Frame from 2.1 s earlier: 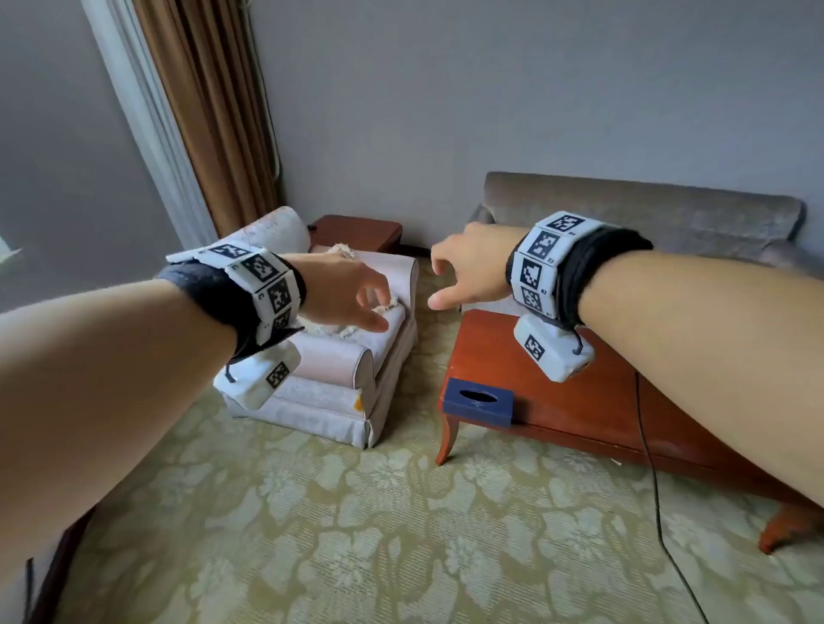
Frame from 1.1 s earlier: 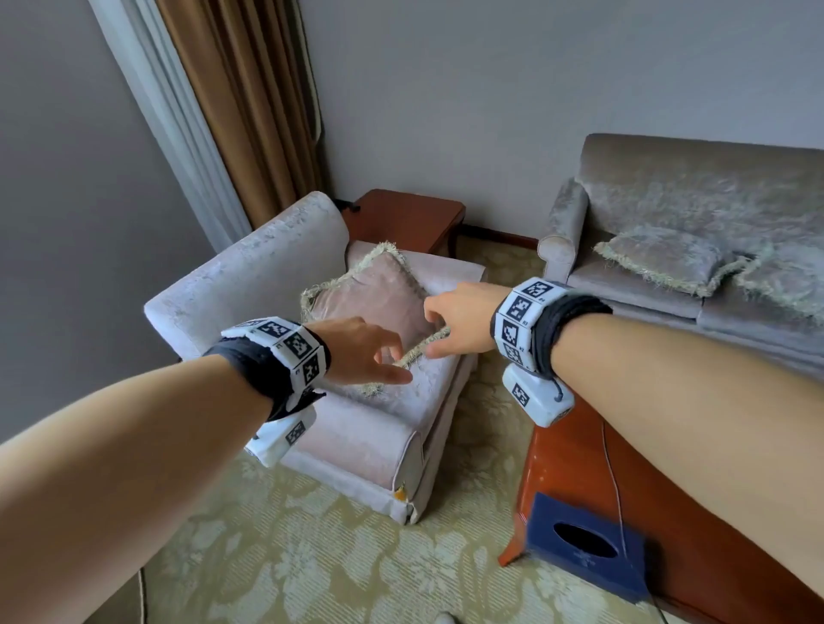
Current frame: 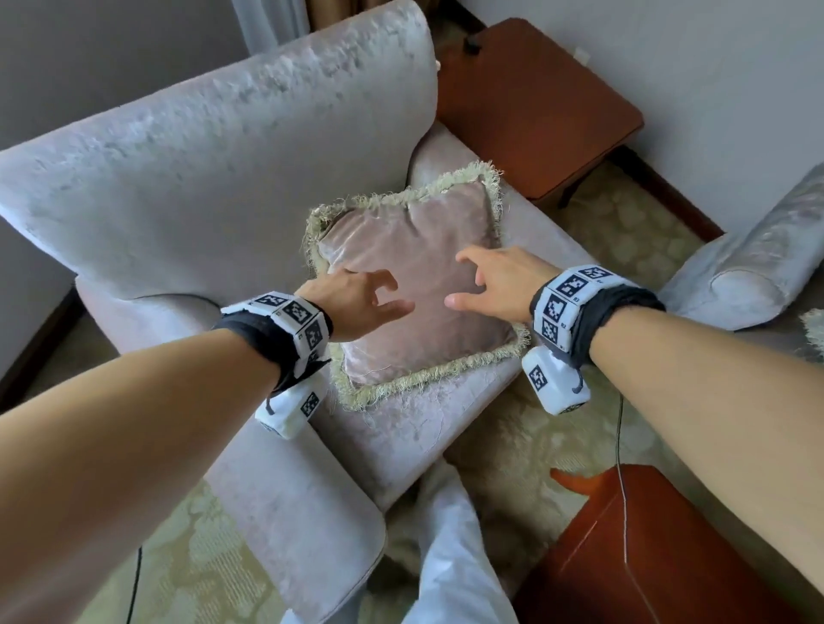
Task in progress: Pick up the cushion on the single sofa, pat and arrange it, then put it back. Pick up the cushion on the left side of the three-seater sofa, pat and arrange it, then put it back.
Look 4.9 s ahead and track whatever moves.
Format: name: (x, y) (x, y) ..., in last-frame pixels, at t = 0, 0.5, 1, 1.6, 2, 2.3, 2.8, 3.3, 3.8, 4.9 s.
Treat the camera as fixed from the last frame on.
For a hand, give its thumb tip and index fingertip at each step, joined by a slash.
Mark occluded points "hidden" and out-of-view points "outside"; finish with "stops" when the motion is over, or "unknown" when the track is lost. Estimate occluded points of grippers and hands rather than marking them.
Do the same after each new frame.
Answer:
pink fringed velvet cushion: (415, 283) (415, 283) (420, 256) (414, 245) (365, 184) (332, 188) (336, 190) (376, 166) (376, 166) hidden
left hand: (418, 299)/(399, 288) (390, 262)/(371, 251) (392, 285)/(348, 259) (386, 273)/(344, 251) (344, 249)/(289, 239) (317, 249)/(261, 249) (316, 254)/(270, 254) (405, 195)/(392, 185) (634, 186)/(631, 164) outside
right hand: (445, 298)/(458, 257) (461, 248)/(473, 220) (451, 271)/(471, 232) (447, 252)/(463, 221) (427, 204)/(445, 167) (388, 192)/(405, 160) (388, 201)/(402, 168) (417, 177)/(422, 168) (650, 186)/(649, 165) outside

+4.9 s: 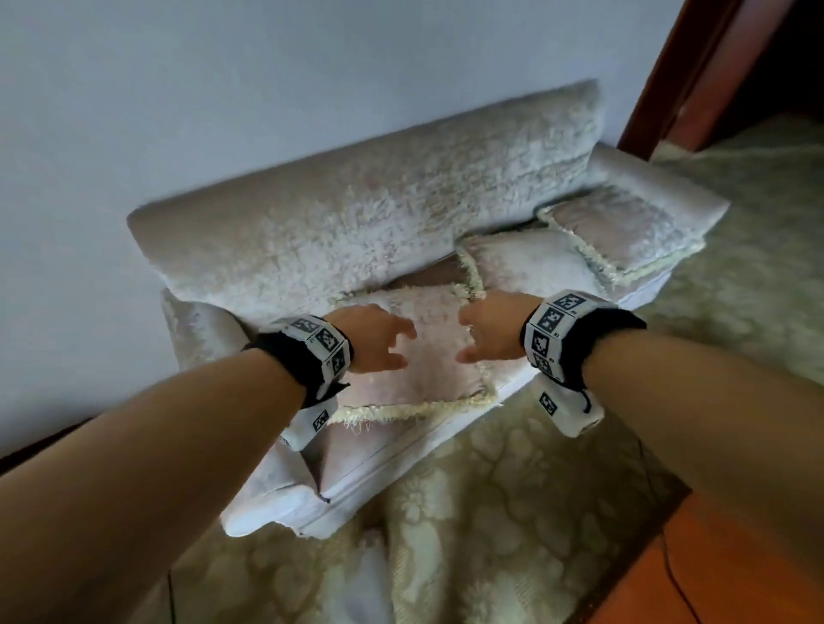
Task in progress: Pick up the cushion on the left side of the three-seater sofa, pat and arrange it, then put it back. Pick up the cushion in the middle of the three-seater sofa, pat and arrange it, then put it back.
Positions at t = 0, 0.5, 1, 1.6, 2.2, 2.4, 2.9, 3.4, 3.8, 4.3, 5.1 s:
grey-pink fringed velvet cushion: (412, 352) (412, 352) (412, 352) (404, 355) (361, 297) (320, 273) (304, 272) (350, 318) stops
left hand: (412, 358)/(418, 334) (391, 282)/(394, 274) (371, 317)/(356, 306) (374, 330)/(353, 315) (332, 303)/(298, 279) (307, 294)/(264, 274) (296, 299)/(255, 285) (309, 263)/(305, 264) (393, 230)/(393, 226) (516, 203)/(511, 200) (529, 220)/(522, 219)
right hand: (454, 354)/(463, 320) (414, 269)/(425, 261) (417, 310)/(428, 295) (420, 320)/(445, 304) (381, 279)/(395, 250) (352, 261)/(365, 228) (336, 262)/(352, 234) (349, 243)/(357, 240) (415, 226)/(421, 225) (548, 197)/(546, 194) (562, 209)/(564, 212)

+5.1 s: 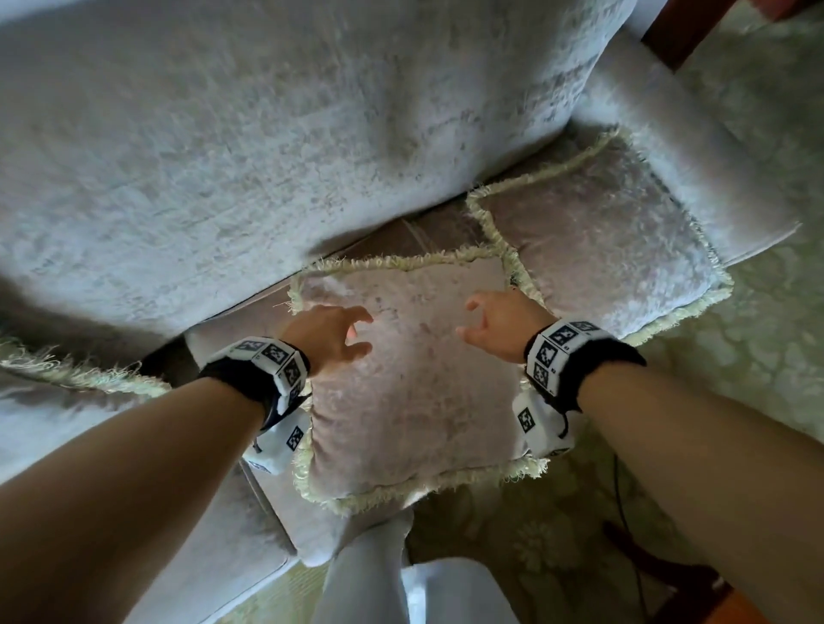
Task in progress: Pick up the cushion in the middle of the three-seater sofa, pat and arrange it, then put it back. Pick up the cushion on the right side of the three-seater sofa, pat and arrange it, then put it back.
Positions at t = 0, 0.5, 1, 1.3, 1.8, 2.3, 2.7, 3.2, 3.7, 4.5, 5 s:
grey-pink fringed velvet cushion: (415, 376) (415, 376) (416, 358) (384, 312) (280, 225) (275, 225) (276, 215) (261, 225) stops
left hand: (374, 346)/(372, 319) (361, 330)/(340, 306) (360, 337)/(324, 305) (327, 337)/(273, 298) (235, 295)/(143, 274) (226, 276)/(137, 262) (226, 274)/(141, 254) (269, 247)/(233, 235) (569, 211)/(553, 183) (719, 203)/(702, 180) (619, 178)/(595, 169)
right hand: (452, 329)/(468, 310) (467, 309)/(487, 289) (462, 314)/(486, 284) (436, 282)/(457, 233) (339, 199)/(370, 151) (335, 198)/(368, 154) (336, 185)/(367, 142) (386, 235)/(397, 221) (624, 185)/(617, 165) (806, 170)/(783, 154) (680, 142)/(669, 139)

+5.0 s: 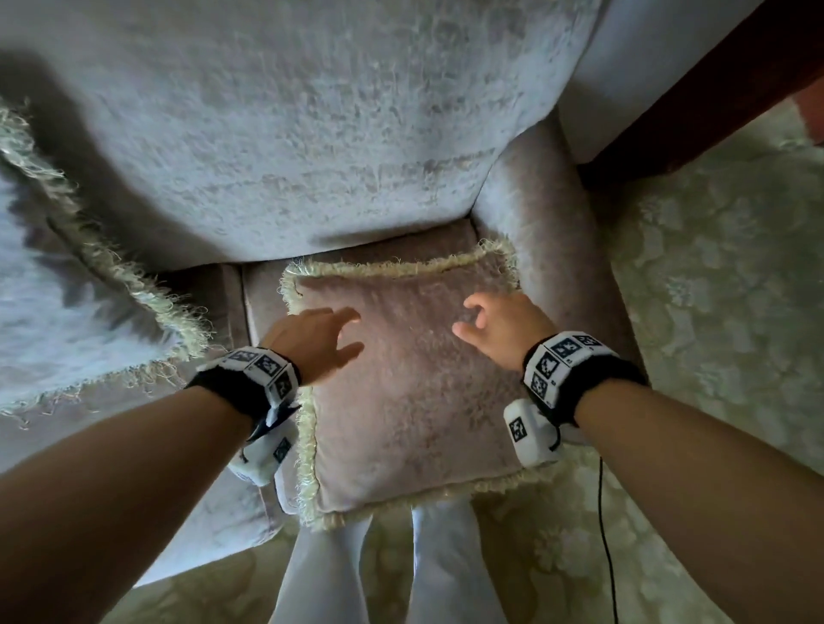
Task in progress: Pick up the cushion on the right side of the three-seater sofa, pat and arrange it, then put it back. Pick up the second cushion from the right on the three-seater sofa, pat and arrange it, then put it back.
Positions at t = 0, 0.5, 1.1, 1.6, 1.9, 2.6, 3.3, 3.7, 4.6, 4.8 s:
dusty pink fringed velvet cushion: (412, 383) (412, 383) (415, 377) (384, 238) (366, 195) (366, 196) (364, 214) stops
left hand: (366, 343)/(362, 313) (344, 340)/(319, 325) (365, 342)/(319, 317) (326, 270)/(249, 246) (308, 229)/(233, 212) (295, 226)/(231, 207) (385, 310)/(375, 248) (623, 620)/(592, 492) outside outside/(494, 532)
right hand: (455, 323)/(467, 306) (473, 325)/(493, 292) (468, 326)/(489, 293) (464, 233)/(502, 189) (443, 189)/(485, 148) (440, 193)/(477, 150) (488, 274)/(494, 211) (712, 539)/(665, 406) outside/(645, 563) outside/(591, 476)

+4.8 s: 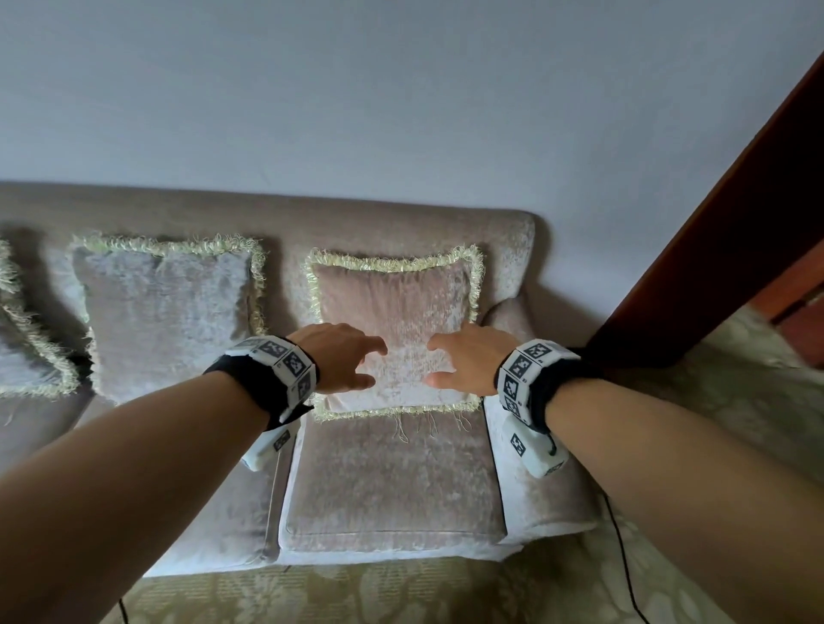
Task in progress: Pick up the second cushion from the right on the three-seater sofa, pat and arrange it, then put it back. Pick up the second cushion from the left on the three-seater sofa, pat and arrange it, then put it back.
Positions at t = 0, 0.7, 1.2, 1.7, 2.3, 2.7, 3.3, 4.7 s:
dusty pink fringed velvet cushion: (394, 332) (394, 332) (394, 332) (396, 324) (396, 303) (393, 298) (395, 301) (387, 350)
left hand: (381, 376)/(392, 344) (399, 320)/(394, 294) (358, 317)/(338, 305) (359, 315)/(325, 304) (356, 320)/(318, 322) (359, 334)/(325, 339) (345, 328)/(323, 336) (41, 345)/(46, 333)
right hand: (424, 376)/(430, 342) (437, 317)/(441, 298) (439, 319)/(456, 301) (442, 312)/(464, 300) (420, 276)/(436, 249) (403, 275)/(412, 241) (416, 278)/(426, 251) (106, 330)/(126, 307)

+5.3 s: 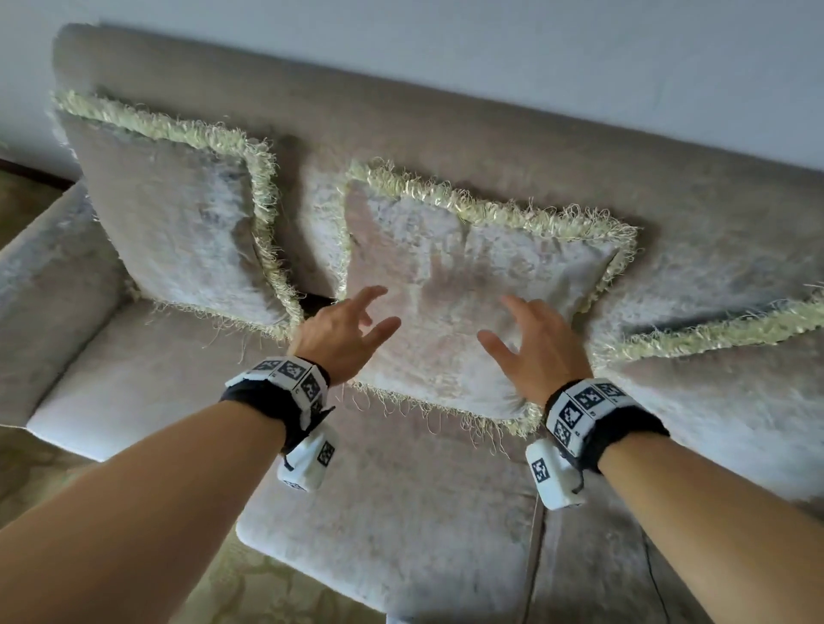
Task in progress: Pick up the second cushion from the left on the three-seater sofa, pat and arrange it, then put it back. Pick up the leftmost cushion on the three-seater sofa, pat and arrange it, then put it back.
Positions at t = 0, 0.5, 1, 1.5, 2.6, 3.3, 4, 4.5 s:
grey-pink fringed velvet cushion: (463, 302) (469, 294) (463, 287) (455, 267) (437, 264) stops
left hand: (404, 318)/(389, 291) (394, 308)/(373, 257) (398, 302)/(369, 254) (384, 308)/(342, 282) (365, 301)/(355, 290) (208, 253)/(216, 226) outside outside
right hand: (482, 329)/(503, 296) (492, 329)/(547, 296) (495, 318)/(558, 299) (470, 271)/(514, 202) (469, 268)/(492, 242) (275, 255)/(316, 228) outside (15, 205)/(75, 183)

